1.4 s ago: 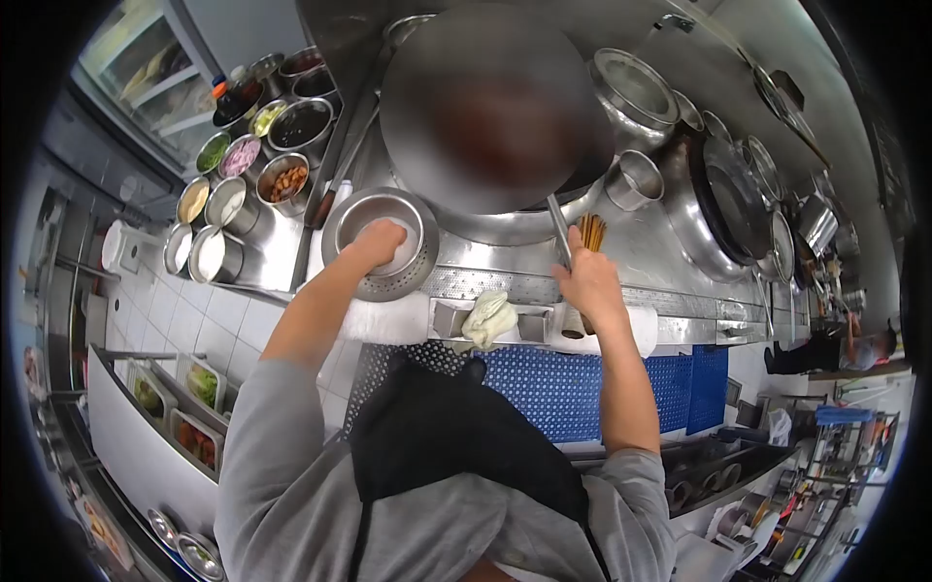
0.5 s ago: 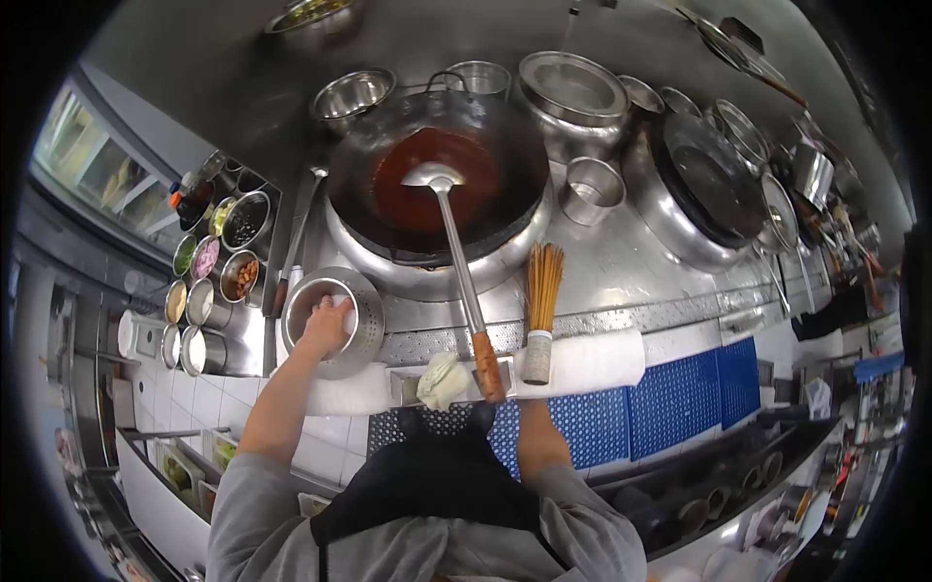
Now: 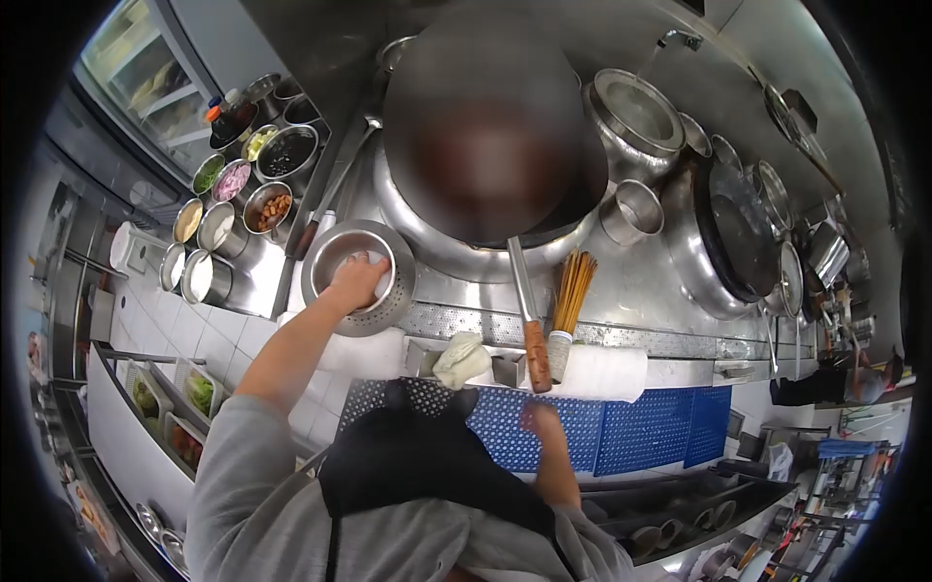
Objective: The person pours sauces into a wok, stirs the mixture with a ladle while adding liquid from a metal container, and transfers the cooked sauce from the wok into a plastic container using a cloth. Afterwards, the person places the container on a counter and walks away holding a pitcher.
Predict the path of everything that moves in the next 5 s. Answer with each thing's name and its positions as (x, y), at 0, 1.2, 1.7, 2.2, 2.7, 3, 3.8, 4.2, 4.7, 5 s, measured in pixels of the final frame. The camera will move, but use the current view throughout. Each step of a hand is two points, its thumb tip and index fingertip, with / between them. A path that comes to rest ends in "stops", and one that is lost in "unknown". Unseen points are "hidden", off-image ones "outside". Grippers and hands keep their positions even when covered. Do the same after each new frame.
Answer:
steel ladle with wooden handle: (517, 259) (513, 232) (524, 263) (514, 252) (514, 252) (514, 252) (514, 252) (512, 250) (567, 228) (638, 189)
left hand: (373, 295)/(384, 266) (361, 300)/(381, 267) (358, 289)/(374, 275) (369, 299)/(373, 292) (377, 286)/(385, 267) (385, 296)/(391, 288) (362, 301)/(359, 296) (356, 297)/(372, 279) (352, 303)/(364, 296) (349, 286)/(355, 281)
right hand: (527, 400)/(522, 402) (523, 286)/(523, 238) (534, 318)/(545, 274) (378, 285)/(386, 280) (384, 287)/(399, 277) (383, 284)/(396, 278) (383, 286)/(397, 275) (511, 303)/(525, 271) (556, 288)/(555, 281) (625, 233)/(625, 240)

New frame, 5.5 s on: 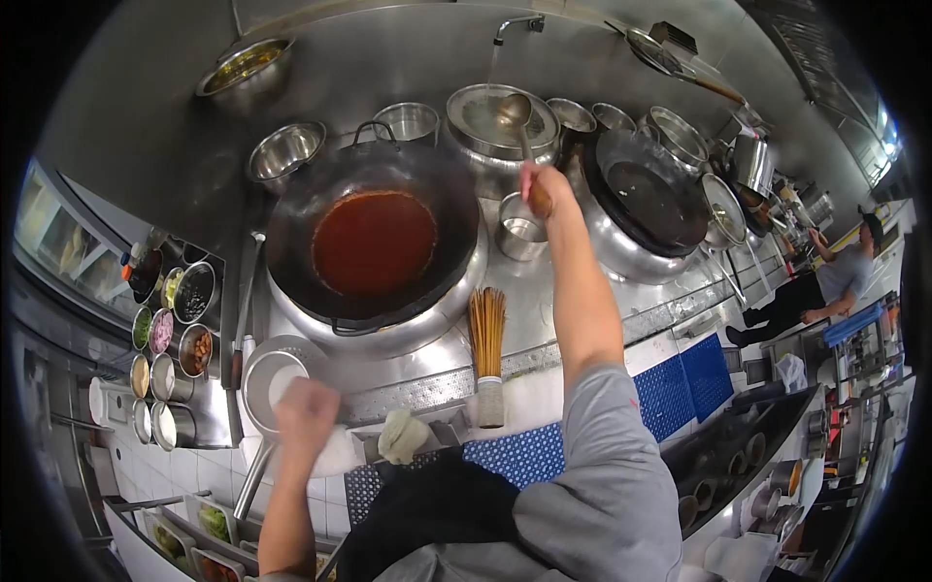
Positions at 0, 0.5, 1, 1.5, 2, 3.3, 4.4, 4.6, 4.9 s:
steel ladle with wooden handle: (527, 151) (598, 260) (613, 370) (600, 353) (494, 289) (428, 316) (451, 314) (448, 325) (422, 303)
metal container of white slurry: (277, 388) (277, 388) (277, 388) (277, 388) (277, 388) (277, 388) (222, 374) (234, 357) (243, 314)
left hand: (333, 396)/(326, 396) (528, 324)/(531, 318) (557, 306)/(560, 308) (478, 360)/(492, 342) (328, 495)/(338, 489) (277, 463)/(285, 466) (197, 377)/(204, 387) (194, 357)/(199, 368) (194, 302)/(192, 313)
right hand: (522, 164)/(519, 171) (627, 286)/(596, 276) (602, 449)/(604, 422) (578, 434)/(581, 411) (495, 366)/(490, 342) (425, 364)/(425, 359) (442, 371)/(437, 335) (432, 373)/(425, 344) (451, 354)/(421, 348)

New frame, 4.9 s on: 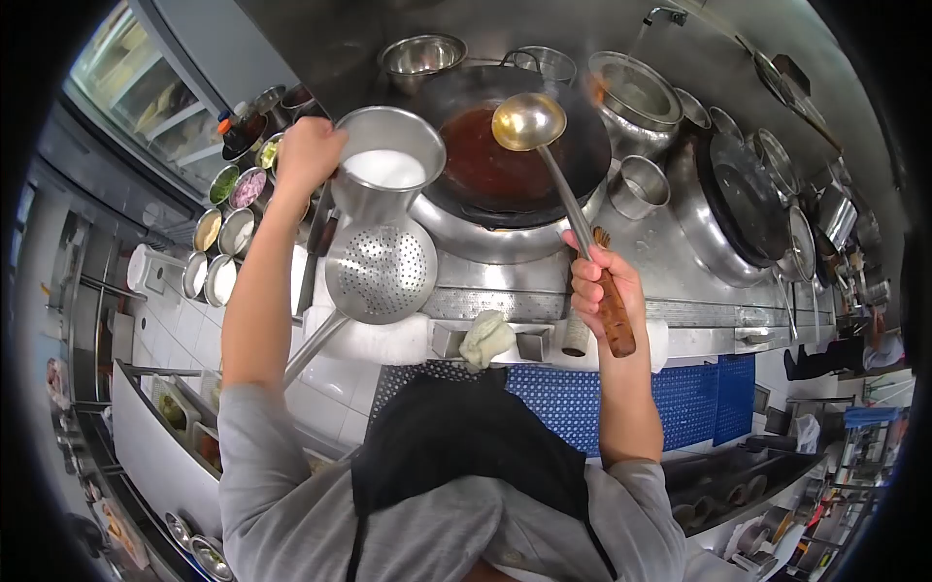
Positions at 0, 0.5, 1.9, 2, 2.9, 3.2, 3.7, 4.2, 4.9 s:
steel ladle with wooden handle: (569, 204) (564, 210) (524, 174) (520, 191) (536, 186) (521, 196) (540, 189) (545, 173) (527, 188)
metal container of white slurry: (386, 163) (439, 110) (374, 230) (377, 253) (377, 263) stops
yellowish cloth: hidden hidden hidden hidden hidden hidden (495, 375) (473, 384) (452, 384)
left hand: (339, 135)/(329, 148) (428, 80)/(417, 79) (330, 222)/(323, 238) (336, 248)/(330, 263) (329, 274)/(329, 269) (376, 380)/(392, 370) (493, 375)/(487, 365) (456, 387)/(450, 382) (425, 392)/(415, 387)
right hand: (598, 248)/(570, 236) (588, 246)/(566, 240) (530, 210)/(531, 213) (538, 233)/(538, 237) (534, 205)/(536, 210) (545, 239)/(547, 244) (556, 217)/(553, 219) (549, 198)/(554, 202) (537, 221)/(539, 225)

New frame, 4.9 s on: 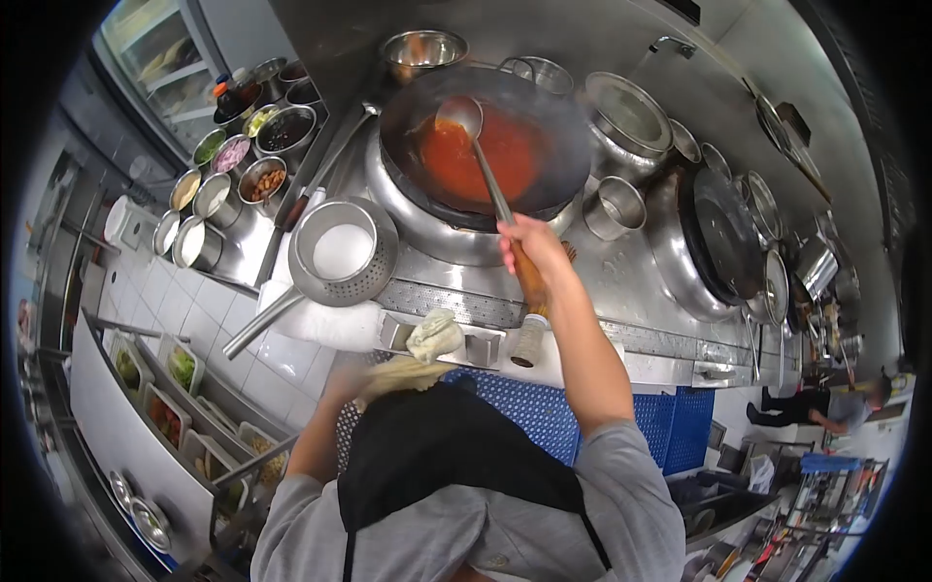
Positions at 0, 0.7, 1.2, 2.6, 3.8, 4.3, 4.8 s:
steel ladle with wooden handle: (494, 189) (473, 191) (478, 180) (514, 201) (510, 214) (489, 205) (522, 205)
left hand: (371, 382)/(362, 377) (309, 374)/(310, 380) (315, 376)/(317, 380) (474, 220)/(465, 216) (443, 250)/(453, 203) (433, 246)/(451, 205) (434, 247)/(450, 204)
right hand: (499, 224)/(500, 227) (485, 238)/(485, 239) (481, 205)/(481, 209) (516, 251)/(517, 253) (512, 265)/(524, 235) (492, 261)/(502, 235) (510, 246)/(512, 242)

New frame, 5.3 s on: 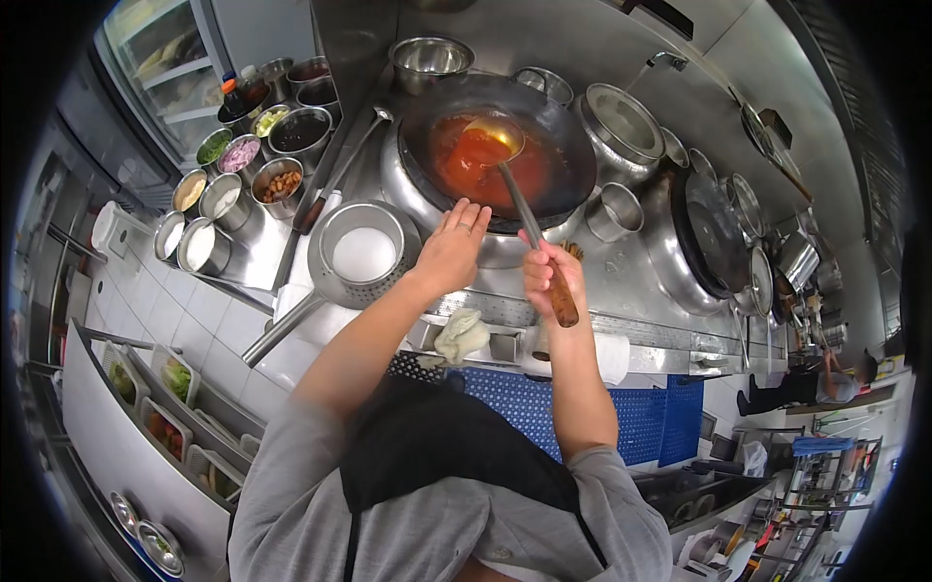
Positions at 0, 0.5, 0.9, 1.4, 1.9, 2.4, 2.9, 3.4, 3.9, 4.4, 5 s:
steel ladle with wooden handle: (521, 205) (549, 182) (561, 223) (534, 184) (525, 180) (516, 184) (518, 179) (516, 181) (515, 182) (518, 181) (560, 174)
left hand: (465, 253)/(484, 210) (468, 252)/(485, 209) (470, 248)/(484, 210) (474, 245)/(487, 211) (489, 232)/(487, 215) (492, 223)/(485, 220) (487, 224)/(492, 205) (339, 275)/(323, 246) (475, 243)/(483, 212) (481, 219)/(488, 202) (321, 295)/(334, 259)
right hand: (546, 242)/(525, 233) (538, 241)/(545, 215) (553, 260)/(552, 254) (536, 210)/(535, 203) (533, 206)/(532, 196) (531, 207)/(529, 198) (530, 204)/(528, 195) (524, 208)/(528, 199) (522, 205)/(522, 196) (530, 205)/(528, 197) (549, 208)/(567, 191)

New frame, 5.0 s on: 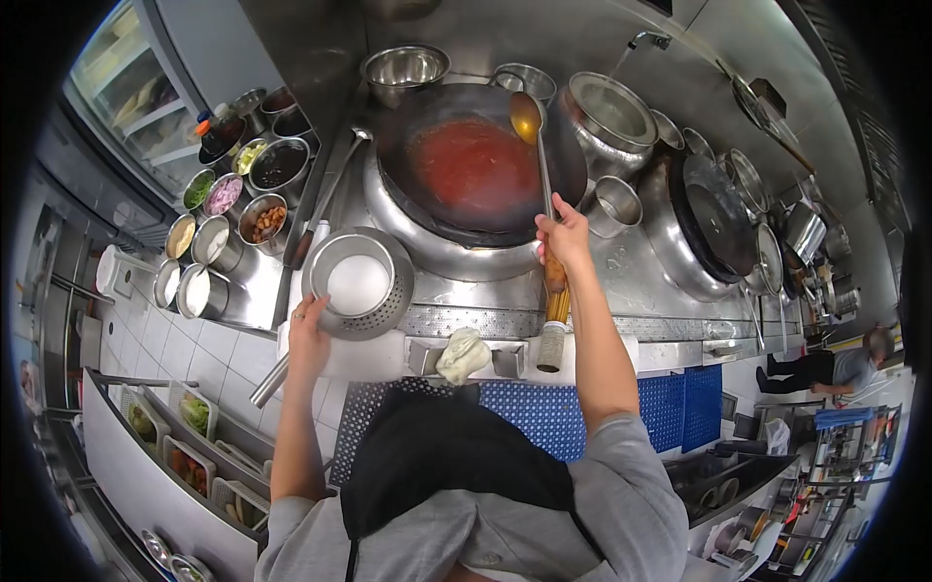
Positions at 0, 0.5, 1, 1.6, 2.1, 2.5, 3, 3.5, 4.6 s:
steel ladle with wooden handle: (546, 180) (515, 188) (517, 216) (519, 202) (535, 178) (550, 244) (520, 202) (520, 204) (498, 250)
metal container of white slurry: (355, 278) (355, 278) (354, 277) (354, 277) (353, 277) (354, 277) (355, 277) (357, 276) (322, 287)
left hand: (317, 331)/(324, 295) (347, 331)/(334, 306) (350, 325)/(337, 304) (351, 325)/(336, 311) (354, 323)/(336, 312) (353, 323)/(335, 313) (354, 324)/(338, 316) (354, 323)/(339, 315) (326, 339)/(304, 333)
right hand: (537, 218)/(556, 196) (520, 236)/(533, 208) (535, 247)/(524, 241) (551, 258)/(541, 232) (537, 251)/(553, 208) (551, 298)/(564, 267) (520, 232)/(530, 218) (515, 234)/(527, 220) (499, 287)/(505, 263)

